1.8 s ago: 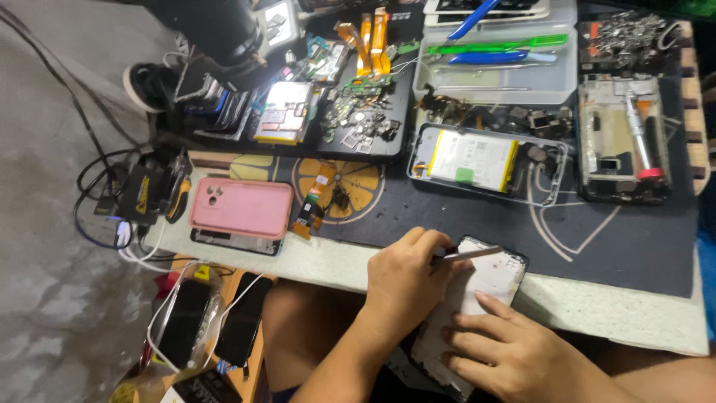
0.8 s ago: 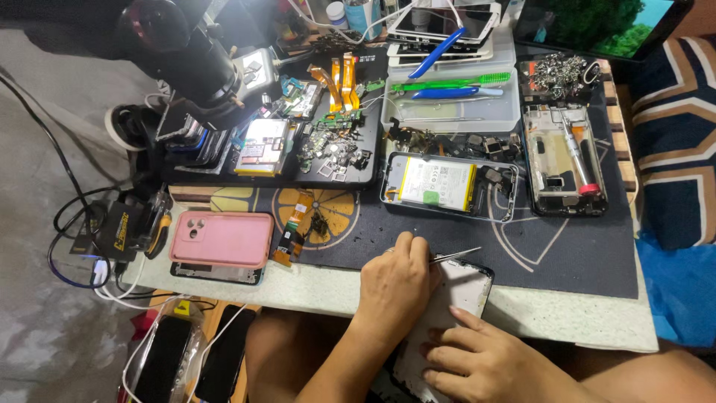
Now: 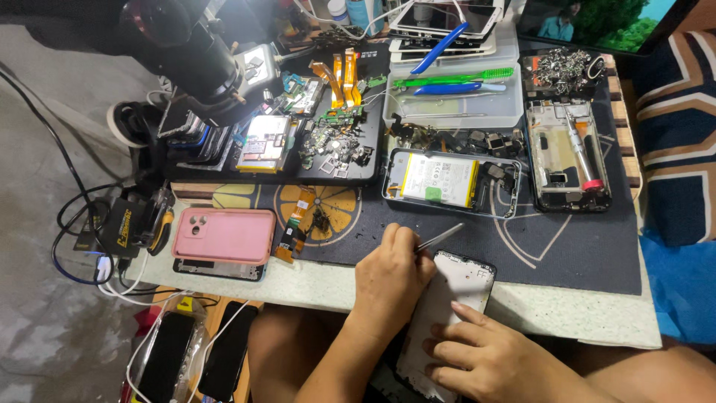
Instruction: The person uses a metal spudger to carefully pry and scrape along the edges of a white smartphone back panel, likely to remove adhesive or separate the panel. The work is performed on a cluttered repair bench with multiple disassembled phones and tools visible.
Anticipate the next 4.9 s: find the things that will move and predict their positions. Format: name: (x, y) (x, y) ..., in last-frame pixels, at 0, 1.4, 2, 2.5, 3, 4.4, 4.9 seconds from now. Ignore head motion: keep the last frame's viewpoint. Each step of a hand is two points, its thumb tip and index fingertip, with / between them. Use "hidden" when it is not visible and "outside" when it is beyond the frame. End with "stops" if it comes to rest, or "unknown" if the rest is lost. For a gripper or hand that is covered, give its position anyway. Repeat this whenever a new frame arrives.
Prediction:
metal tweezers: (427, 244) (429, 277) (432, 287) (444, 270) (433, 262) (384, 319) (392, 320)
left hand: (425, 252)/(414, 245) (424, 271)/(419, 268) (427, 280)/(425, 271) (434, 276)/(418, 267) (425, 272)/(411, 264) (407, 305)/(407, 292) (413, 305)/(413, 292)

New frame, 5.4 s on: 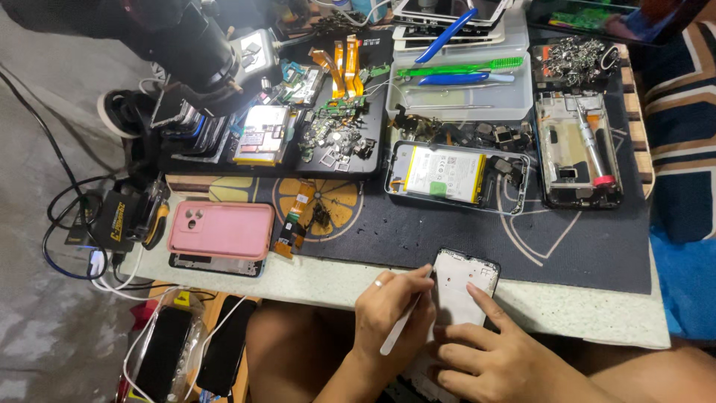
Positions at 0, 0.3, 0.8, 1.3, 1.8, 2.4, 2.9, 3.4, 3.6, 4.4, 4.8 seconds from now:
metal tweezers: (407, 313) (403, 323) (400, 317) (399, 329) (393, 342) (393, 330) (397, 330) (399, 322) (391, 338) (376, 327) (380, 329)
white smartphone panel with black rim: (456, 328) (456, 328) (455, 330) (452, 339) (451, 338) (451, 336) (453, 336) (450, 338) stops
left hand: (427, 294)/(424, 283) (421, 304)/(421, 293) (421, 296)/(422, 284) (416, 306)/(416, 299) (414, 318)/(409, 308) (412, 310)/(411, 300) (416, 310)/(415, 300) (415, 303)/(415, 294) (411, 316)/(408, 307) (405, 307)/(401, 295) (405, 313)/(402, 305)
right hand: (452, 383)/(449, 376) (454, 381)/(451, 377) (453, 385)/(449, 379) (454, 393)/(453, 386) (454, 393)/(445, 384) (454, 390)/(445, 383) (452, 393)/(444, 385) (455, 394)/(446, 386) (452, 396)/(442, 386) (453, 399)/(439, 388) (453, 398)/(435, 385)

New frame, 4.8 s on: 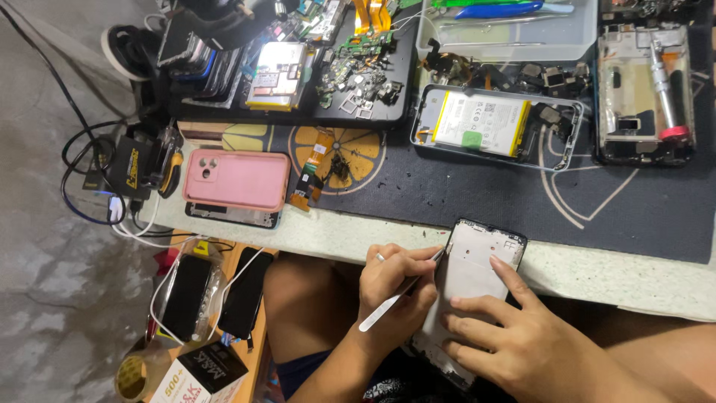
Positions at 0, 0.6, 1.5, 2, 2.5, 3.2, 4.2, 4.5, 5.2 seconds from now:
metal tweezers: (401, 292) (414, 293) (410, 293) (391, 283) (432, 307) (451, 285) (441, 294) (457, 308) (464, 302)
left hand: (429, 277)/(426, 269) (435, 272)/(433, 264) (433, 274)/(432, 265) (422, 254)/(416, 253) (444, 269)/(444, 257) (457, 243)/(451, 239) (455, 247)/(450, 242) (455, 248)/(449, 247) (455, 250)/(444, 252)
right hand: (474, 365)/(456, 351) (475, 368)/(457, 352) (469, 368)/(457, 355) (477, 367)/(455, 350) (473, 371)/(467, 360) (468, 363)/(467, 357) (465, 357)/(464, 348) (463, 357)/(468, 346) (464, 364)/(466, 359)

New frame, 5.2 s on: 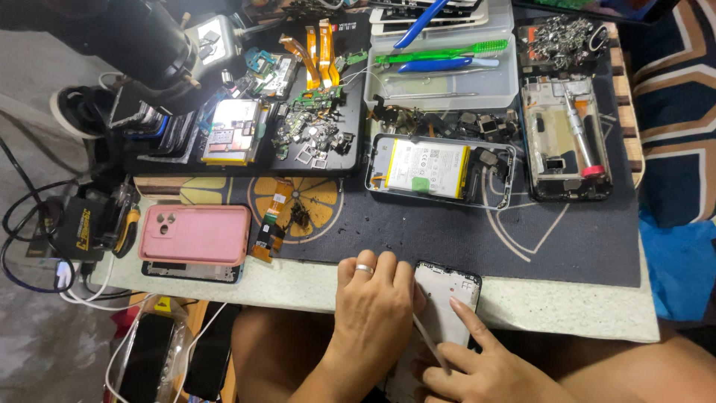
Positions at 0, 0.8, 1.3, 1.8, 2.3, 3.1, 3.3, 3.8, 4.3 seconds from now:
metal tweezers: (425, 334) (391, 336) (403, 308) (421, 289) (433, 282) (352, 304) (363, 297) (387, 292) (369, 284)
white smartphone panel with black rim: (435, 339) (437, 341) (433, 339) (437, 338) (438, 342) (441, 342) (446, 338) (453, 339) (456, 341)
left hand: (414, 283)/(403, 287) (405, 298)/(402, 277) (412, 272)/(404, 272) (413, 262)/(410, 264) (419, 274)/(404, 267) (392, 286)/(397, 270) (402, 286)/(402, 270) (416, 273)/(412, 265) (405, 267)/(405, 258)
right hand: (432, 396)/(435, 390) outside/(436, 391) outside/(431, 391) (444, 401)/(448, 393) outside outside/(441, 388) (460, 396)/(434, 364) (447, 387)/(424, 368) (458, 390)/(429, 371)

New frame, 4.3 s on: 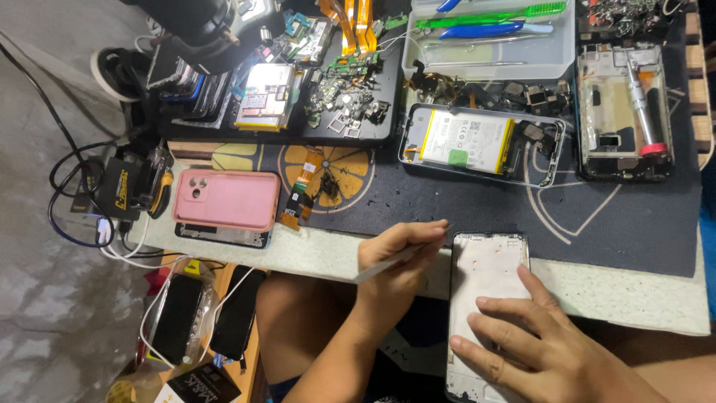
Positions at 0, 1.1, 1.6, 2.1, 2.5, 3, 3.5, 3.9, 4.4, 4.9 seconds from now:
metal tweezers: (401, 256) (413, 277) (411, 275) (407, 278) (415, 274) (420, 278) (417, 282) (413, 282) (418, 285) (397, 279)
left hand: (440, 242)/(440, 231) (442, 256)/(438, 245) (443, 257)/(443, 246) (441, 260)/(438, 252) (449, 259)/(447, 248) (456, 256)/(454, 254) (449, 252)/(446, 249) (450, 261)/(447, 254) (456, 266)/(454, 260) (432, 262)/(433, 249)

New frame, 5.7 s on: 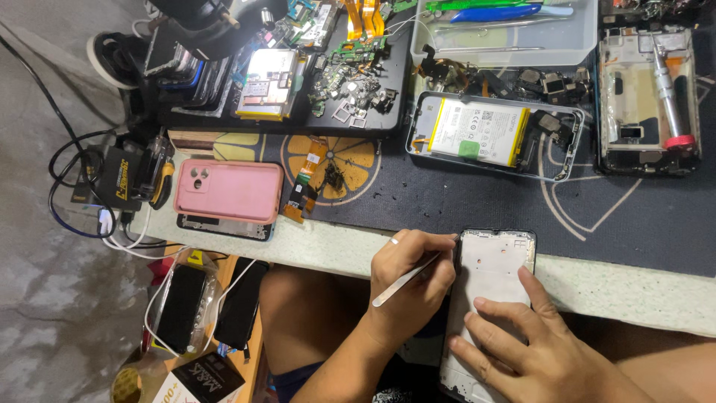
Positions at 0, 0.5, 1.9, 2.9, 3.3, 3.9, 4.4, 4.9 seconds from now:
metal tweezers: (412, 274) (430, 281) (428, 275) (425, 281) (405, 268) (417, 264) stops
left hand: (445, 253)/(446, 244) (461, 252)/(460, 244) (458, 250)/(456, 238) (460, 251)/(459, 242) (451, 254)/(451, 245) (457, 251)/(458, 242) stops
right hand: (481, 366)/(458, 344) (489, 368)/(463, 347) (489, 370)/(465, 345) (495, 370)/(468, 346) (500, 370)/(469, 344) stops

